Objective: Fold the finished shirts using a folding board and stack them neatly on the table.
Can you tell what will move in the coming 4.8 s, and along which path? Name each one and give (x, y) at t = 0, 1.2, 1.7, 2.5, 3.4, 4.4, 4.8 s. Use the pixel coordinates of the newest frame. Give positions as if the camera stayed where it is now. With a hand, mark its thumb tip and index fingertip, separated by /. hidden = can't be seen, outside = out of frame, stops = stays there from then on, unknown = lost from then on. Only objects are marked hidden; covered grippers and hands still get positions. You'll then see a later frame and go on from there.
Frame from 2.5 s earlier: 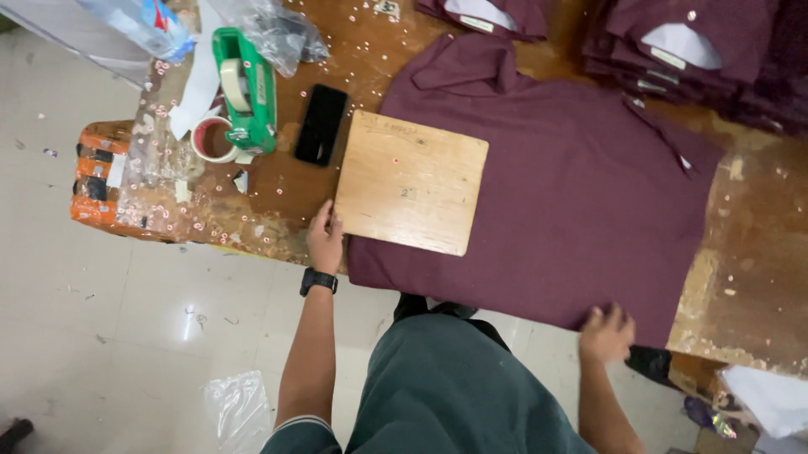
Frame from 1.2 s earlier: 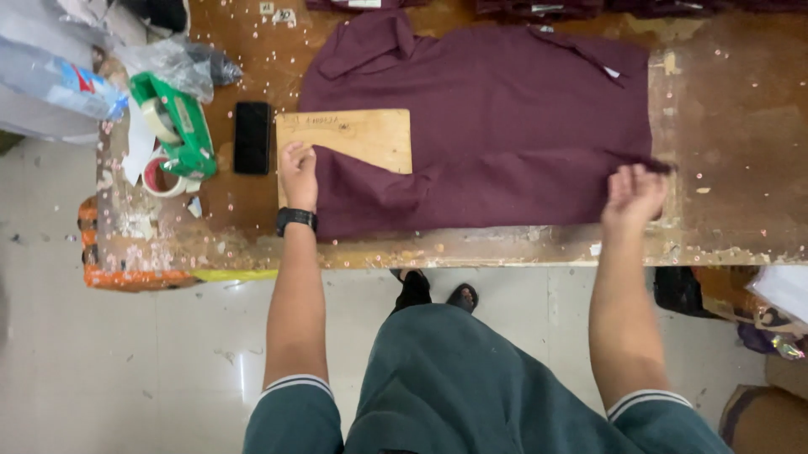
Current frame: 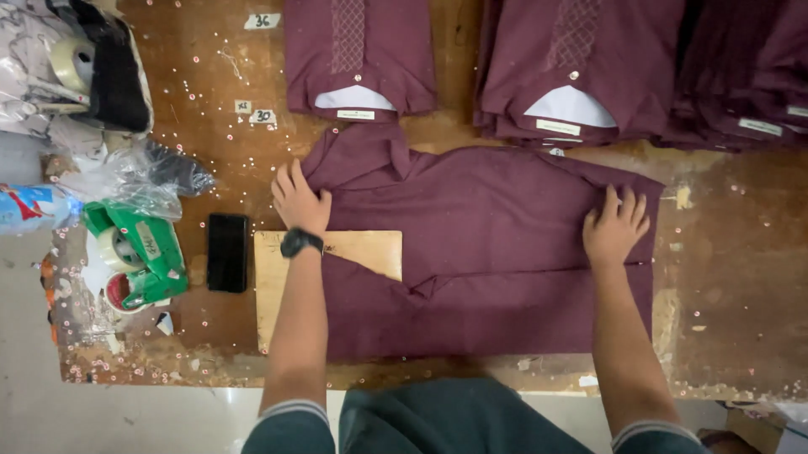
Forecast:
maroon shirt: (480, 246) (458, 316) (452, 329) (463, 329) (464, 292) (431, 313) (384, 323)
left hand: (323, 194)/(297, 165) (329, 333)/(318, 318) (306, 334)/(305, 315) (387, 353)/(378, 330) (631, 370)/(646, 343) (511, 368)/(481, 357) (485, 358)/(479, 345)
right hand: (593, 214)/(613, 188) (401, 292)/(407, 270) (420, 298)/(422, 286) (433, 304)/(437, 281) (652, 260)/(664, 237) (570, 315)/(547, 310) (475, 326)/(477, 320)

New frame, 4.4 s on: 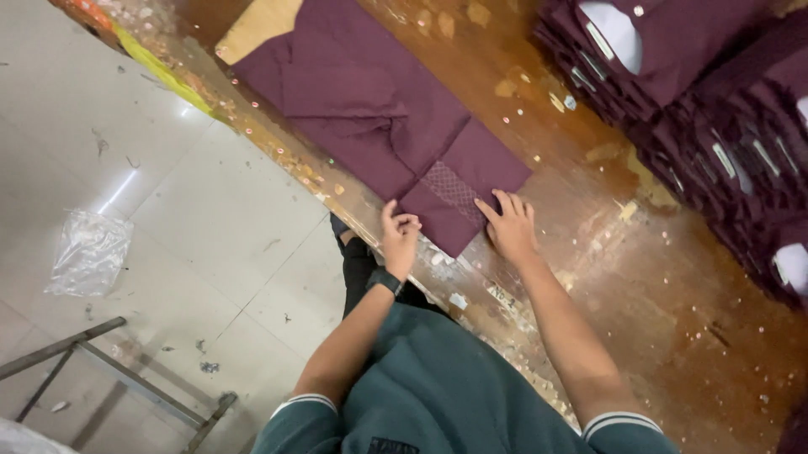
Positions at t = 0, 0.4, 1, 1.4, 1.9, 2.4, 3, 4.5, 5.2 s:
wooden folding board: (259, 28) (259, 28) (259, 28) outside (392, 205) (389, 211) (564, 202) stops
maroon shirt: (391, 126) (335, 83) (265, 22) (252, 7) (331, 121) (339, 129) (322, 108) (359, 134) outside
left hand: (417, 222)/(397, 204) (404, 195)/(407, 185) (247, 80)/(251, 90) (227, 57)/(220, 66) (317, 208)/(322, 196) (321, 201)/(314, 192) (293, 149)/(282, 128) (320, 174)/(313, 168) (726, 145)/(755, 115)
right hand: (492, 222)/(479, 203) (427, 136)/(432, 133) outside outside (437, 139)/(419, 127) (432, 157)/(437, 139) (413, 220)/(411, 220) (403, 151)/(408, 148) (795, 246)/outside

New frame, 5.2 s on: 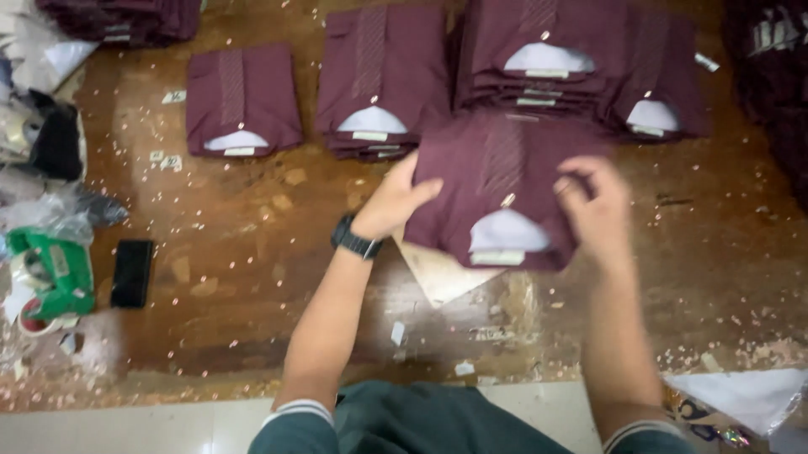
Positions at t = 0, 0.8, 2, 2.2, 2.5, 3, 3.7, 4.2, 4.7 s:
maroon shirt: (505, 189) (546, 1) (493, 86) stops
left hand: (443, 181)/(444, 146) (470, 83)/(460, 64) (369, 402)/(390, 388) outside outside outside outside outside outside
right hand: (563, 181)/(563, 167) (608, 68)/(626, 46) (384, 440)/(401, 432) outside outside outside outside outside outside

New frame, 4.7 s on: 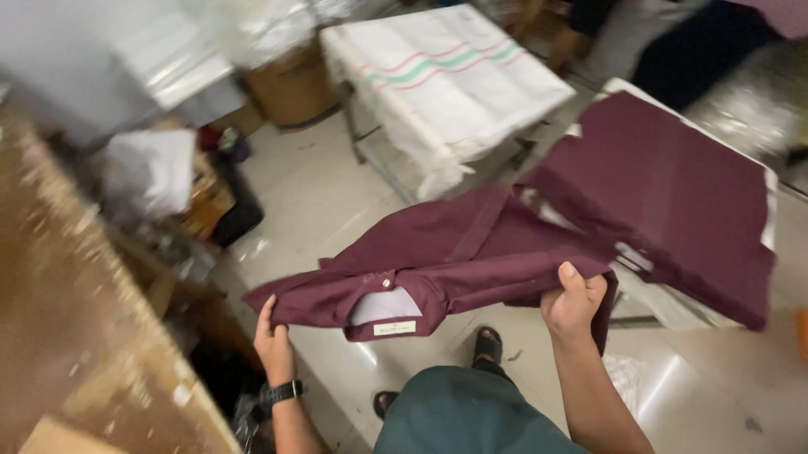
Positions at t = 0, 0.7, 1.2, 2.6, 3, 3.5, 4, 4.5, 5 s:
maroon shirt: (442, 259) (284, 349) (101, 330) outside outside outside outside outside outside
left hand: (283, 324)/(276, 299) outside outside outside outside outside outside outside outside
right hand: (566, 265)/(566, 260) (283, 226)/(294, 237) outside outside outside outside outside outside outside

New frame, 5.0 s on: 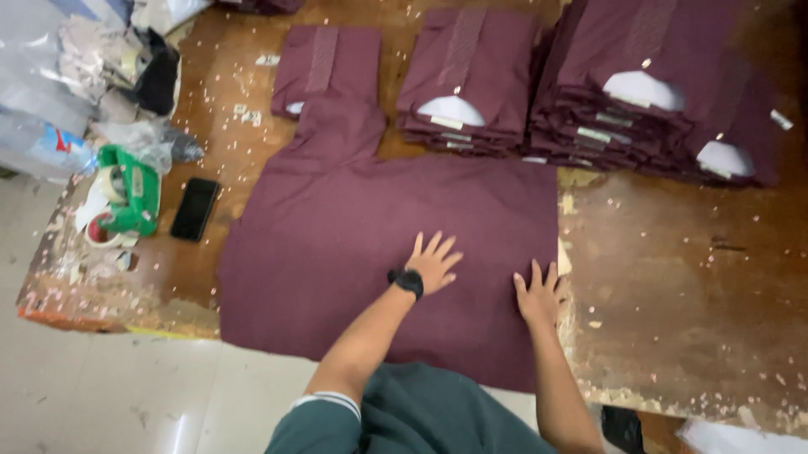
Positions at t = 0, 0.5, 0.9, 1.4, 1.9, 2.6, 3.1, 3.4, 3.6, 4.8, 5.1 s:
wooden folding board: (563, 259) (567, 255) (580, 254) (743, 288) (493, 279) (365, 286) (292, 264) (284, 261) (286, 261) (281, 239) (281, 239)
maroon shirt: (391, 259) (397, 257) (394, 261) (394, 261) (394, 261) (394, 261) (394, 261) (394, 261) (394, 261) (398, 274) (400, 251)
left hand: (453, 277)/(460, 255) (459, 281)/(467, 258) (459, 280)/(467, 259) (435, 284)/(442, 260) (335, 312)/(332, 291) (245, 289)/(245, 276) (197, 284)/(200, 272) (201, 282)/(201, 272) (202, 281)/(202, 271) (229, 399)/(230, 392) (228, 288)/(218, 269)
right hand: (517, 275)/(537, 262) (572, 264)/(574, 268) (593, 276)/(604, 270) (804, 328)/outside (569, 272)/(576, 269) (399, 243)/(395, 247) (337, 244)/(351, 234) (312, 262)/(319, 247) (313, 286)/(316, 273) (504, 417)/(507, 404) (558, 346)/(561, 344)

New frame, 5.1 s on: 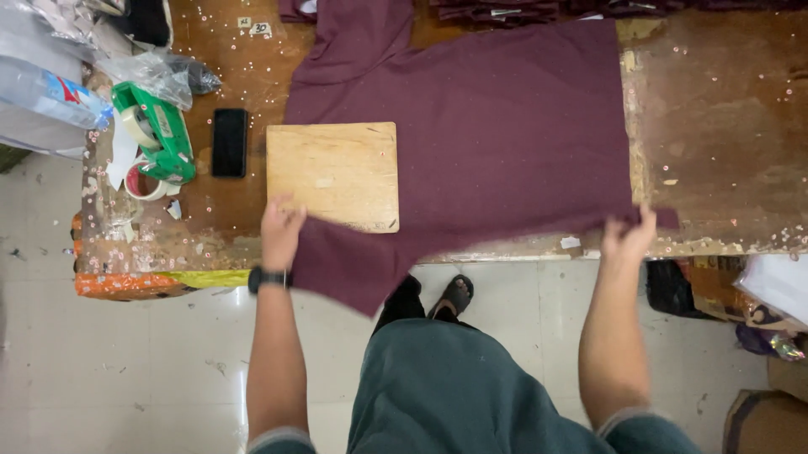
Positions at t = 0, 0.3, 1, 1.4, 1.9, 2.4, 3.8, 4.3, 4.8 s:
maroon shirt: (461, 145) (459, 135) (457, 135) (460, 126) (458, 117) (463, 119) (448, 164) stops
left hand: (303, 207)/(285, 193) (328, 175)/(310, 160) (404, 211)/(402, 189) (407, 208)/(404, 186) (356, 124)/(350, 123) (325, 40)/(317, 49) (402, 193)/(394, 167) (476, 223)/(467, 205) (603, 218)/(608, 180)
right hand: (641, 209)/(641, 208) (530, 189)/(550, 178) (510, 203)/(514, 181) (572, 172)/(586, 148) (596, 91)/(613, 77) (571, 45)/(569, 27) (426, 172)/(422, 146) (599, 117)/(617, 100) (607, 116)/(611, 99)

